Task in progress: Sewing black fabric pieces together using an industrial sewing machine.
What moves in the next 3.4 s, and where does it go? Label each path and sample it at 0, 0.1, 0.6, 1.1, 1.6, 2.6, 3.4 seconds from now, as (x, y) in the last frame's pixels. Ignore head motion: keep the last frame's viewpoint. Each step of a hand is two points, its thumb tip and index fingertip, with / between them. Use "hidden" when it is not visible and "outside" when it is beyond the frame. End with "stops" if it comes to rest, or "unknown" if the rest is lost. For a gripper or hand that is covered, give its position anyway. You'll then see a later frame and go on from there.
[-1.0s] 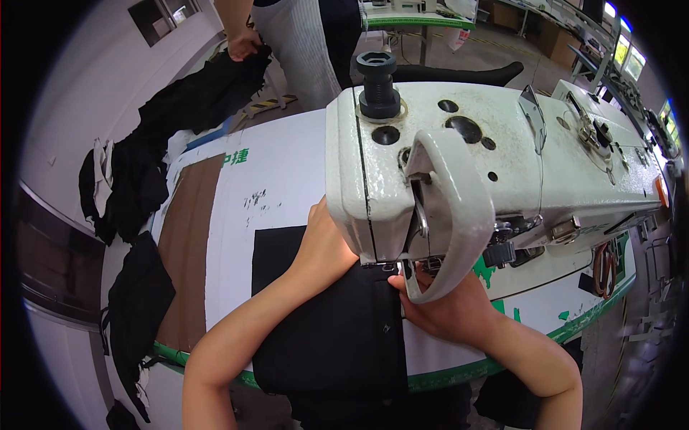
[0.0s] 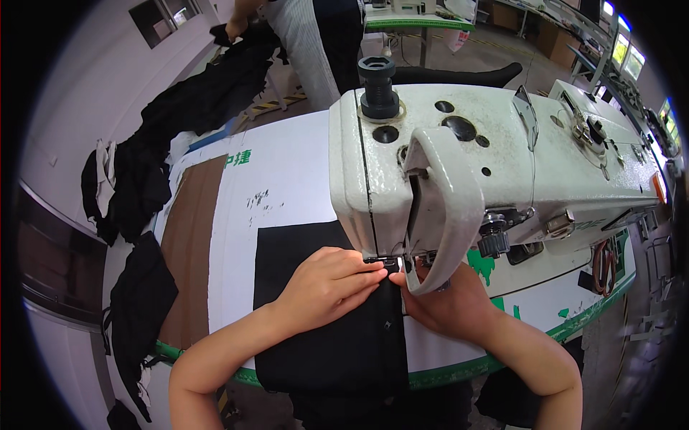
folded black fabric piece: (332, 317) (332, 317) (329, 314) (326, 309) (322, 299) (314, 285) (309, 264)
left hand: (373, 288)/(383, 275) (372, 287)/(383, 274) (374, 283)/(380, 272) (368, 276)/(372, 266) (370, 319)/(387, 295) (362, 307)/(383, 288) (355, 226)/(362, 205)
right hand: (407, 300)/(401, 281) (408, 299)/(400, 281) (407, 298)/(410, 283) (409, 297)/(392, 277) (411, 307)/(402, 294) (417, 310)/(401, 294) (422, 292)/(410, 283)

